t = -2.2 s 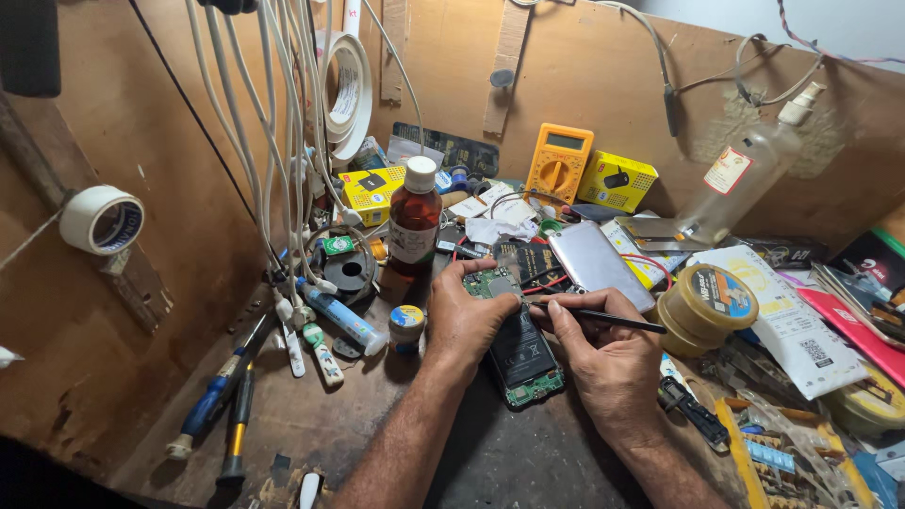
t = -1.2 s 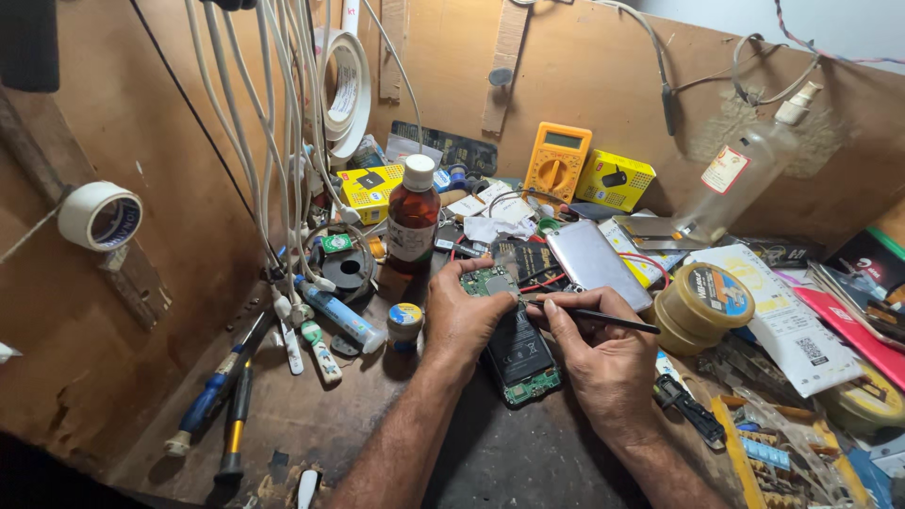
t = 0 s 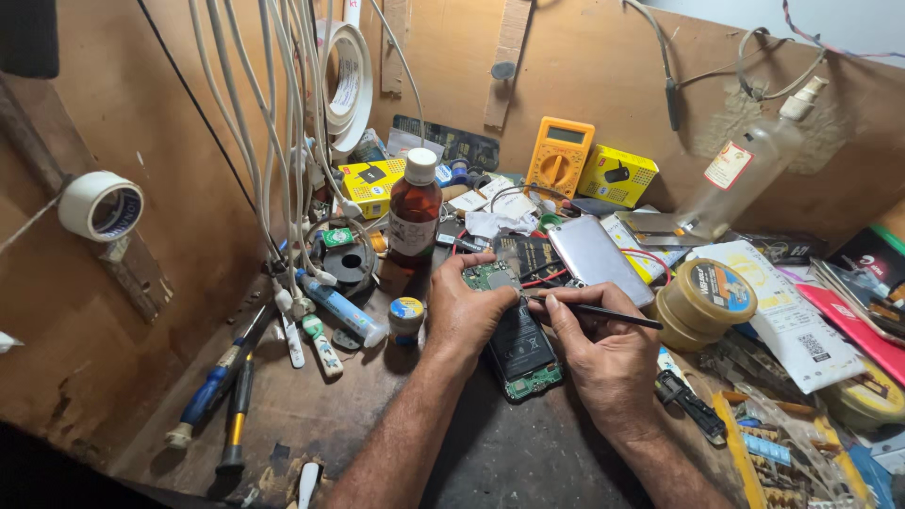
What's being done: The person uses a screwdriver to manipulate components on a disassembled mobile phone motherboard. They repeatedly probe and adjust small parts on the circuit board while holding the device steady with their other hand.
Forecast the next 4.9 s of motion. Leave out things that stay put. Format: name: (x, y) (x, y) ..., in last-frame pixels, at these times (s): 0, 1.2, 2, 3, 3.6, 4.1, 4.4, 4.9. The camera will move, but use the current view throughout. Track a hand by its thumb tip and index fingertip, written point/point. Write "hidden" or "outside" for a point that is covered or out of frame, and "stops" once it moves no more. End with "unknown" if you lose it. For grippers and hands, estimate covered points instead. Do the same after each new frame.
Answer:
black tweezers: (600, 311) (602, 309) (599, 310) (594, 315) (615, 310) (566, 311) (526, 271) (527, 271)
right hand: (553, 305)/(554, 299) (555, 303)/(559, 294) (551, 304)/(554, 297) (547, 307)/(550, 299) (572, 301)/(579, 290) (558, 291)/(580, 289) (525, 287)/(546, 285) (630, 370)/(652, 367)

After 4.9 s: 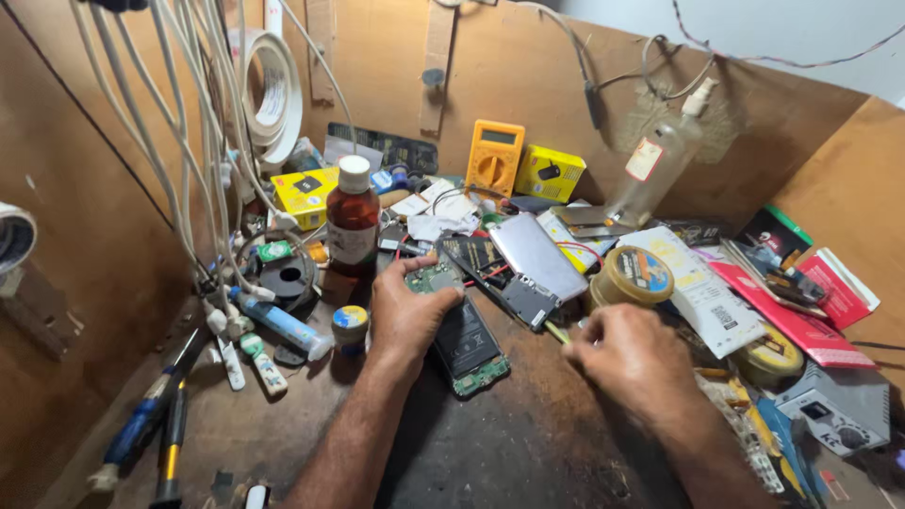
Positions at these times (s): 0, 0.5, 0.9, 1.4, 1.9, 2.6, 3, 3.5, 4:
yellow screwdriver with black cap: (564, 336) (583, 326) (556, 293) (527, 269) (523, 290) stops
right hand: (571, 353)/(590, 348) (592, 331)/(605, 324) (540, 306)/(546, 304) (497, 276)/(493, 265) (487, 290)/(486, 285) stops

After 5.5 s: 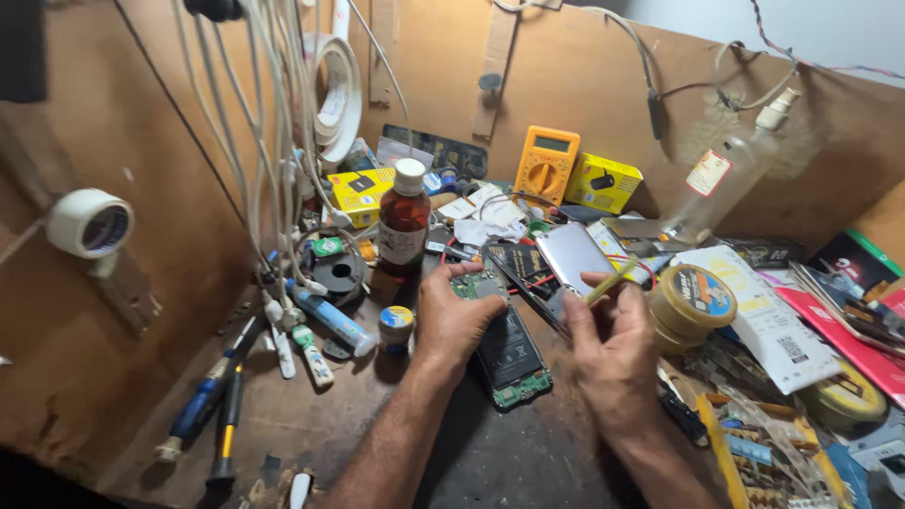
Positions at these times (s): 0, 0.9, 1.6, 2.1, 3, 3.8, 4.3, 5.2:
disassembled phone with green circuit board: (502, 339) (500, 337) (502, 335) (501, 336) (499, 336) (502, 302) stops
black tweezers: (519, 287) (510, 278) (560, 296) (590, 281) (580, 292) (601, 268) (589, 280) (584, 282)
yellow screwdriver with black cap: (602, 287) hidden (559, 342) stops
left hand: (502, 301)/(478, 268) (496, 301)/(471, 267) (501, 300)/(476, 268) (499, 297)/(476, 267) (486, 292)/(472, 269) (493, 258)/(475, 243) stops
right hand: (564, 300)/(574, 284) (520, 289)/(535, 293) (563, 259)/(562, 263) (565, 283)/(561, 277) (550, 300)/(549, 291) (568, 266)/(570, 261) (552, 275)/(554, 270) (550, 278)/(551, 273)

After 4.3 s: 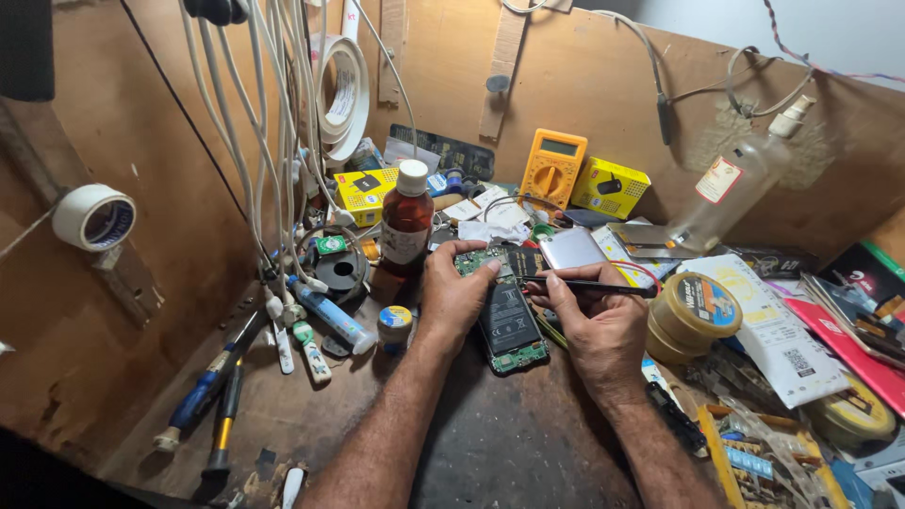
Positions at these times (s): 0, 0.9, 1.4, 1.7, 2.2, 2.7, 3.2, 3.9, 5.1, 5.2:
black tweezers: (591, 286) (586, 287) (585, 287) (581, 288) (578, 287) (578, 288) (614, 277) (563, 300) hidden hidden
left hand: (495, 265)/(480, 248) (495, 266)/(480, 250) (494, 267)/(480, 250) (495, 267)/(480, 250) (507, 278)/(482, 248) (505, 280)/(479, 250) (502, 283)/(480, 252) (503, 284)/(483, 252) stops
right hand: (554, 280)/(557, 275) (552, 283)/(553, 278) (553, 284)/(554, 277) (549, 285)/(550, 279) (547, 286)/(547, 281) (546, 285)/(547, 282) (577, 268)/(579, 265) (547, 306)/(570, 297) (523, 286)/(524, 290) (524, 288)/(525, 293)

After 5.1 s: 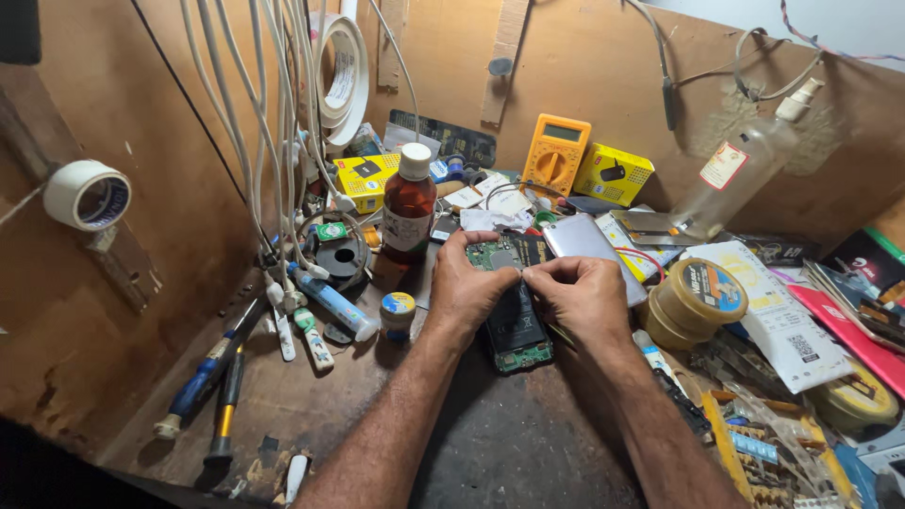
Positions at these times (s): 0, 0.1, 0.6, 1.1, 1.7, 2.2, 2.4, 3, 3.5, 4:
right hand: (525, 272)/(527, 276) (527, 273)/(528, 279) (526, 275)/(525, 279) (528, 276)/(526, 280) (528, 274)/(526, 279) (526, 275)/(525, 282) (525, 275)/(525, 282) (526, 274)/(525, 279) (556, 261)/(554, 269) (560, 343)/(580, 349)

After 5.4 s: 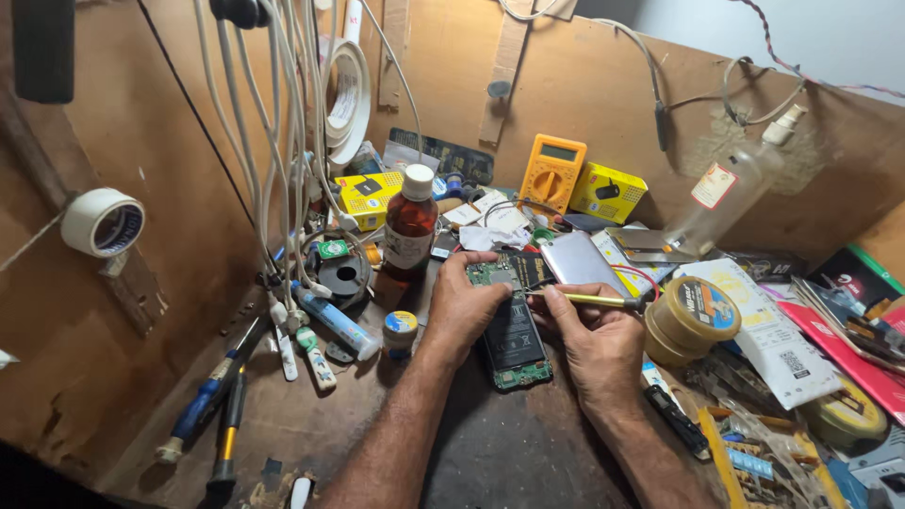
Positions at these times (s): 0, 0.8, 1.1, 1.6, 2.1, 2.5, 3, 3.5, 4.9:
disassembled phone with green circuit board: (511, 325) (511, 325) (511, 326) (510, 327) (511, 323) (510, 324) (518, 320) (529, 337) (521, 350)
yellow screwdriver with black cap: (587, 300) (582, 302) (583, 302) (580, 306) (603, 303) (604, 304) (632, 290) (599, 295) (588, 297)
left hand: (507, 288)/(489, 257) (507, 291)/(491, 258) (506, 293)/(490, 259) (508, 291)/(492, 258) (508, 290)/(493, 258) (500, 291)/(488, 254) (514, 281)/(512, 258) (535, 301)/(536, 278) (532, 300)/(538, 285)
right hand: (554, 294)/(554, 291) (548, 296)/(550, 292) (546, 297)/(548, 293) (543, 299)/(547, 297) (571, 293)/(568, 291) (568, 293)/(566, 293) (607, 277)/(588, 279) (570, 287)/(562, 301) (552, 295)/(548, 310)

